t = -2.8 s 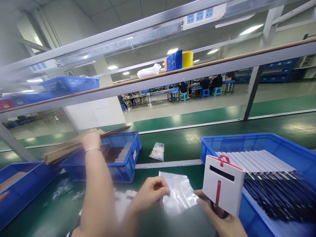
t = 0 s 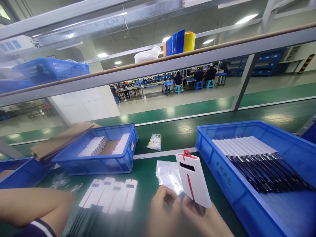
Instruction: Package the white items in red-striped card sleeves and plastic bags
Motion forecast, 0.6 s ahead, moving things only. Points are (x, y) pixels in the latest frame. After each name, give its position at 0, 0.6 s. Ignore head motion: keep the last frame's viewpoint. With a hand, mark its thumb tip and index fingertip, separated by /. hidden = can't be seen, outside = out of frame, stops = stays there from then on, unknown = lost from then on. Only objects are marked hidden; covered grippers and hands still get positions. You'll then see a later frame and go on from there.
clear plastic bag: (178, 196) (181, 205)
right hand: (179, 202)/(184, 211) (186, 195)/(190, 205)

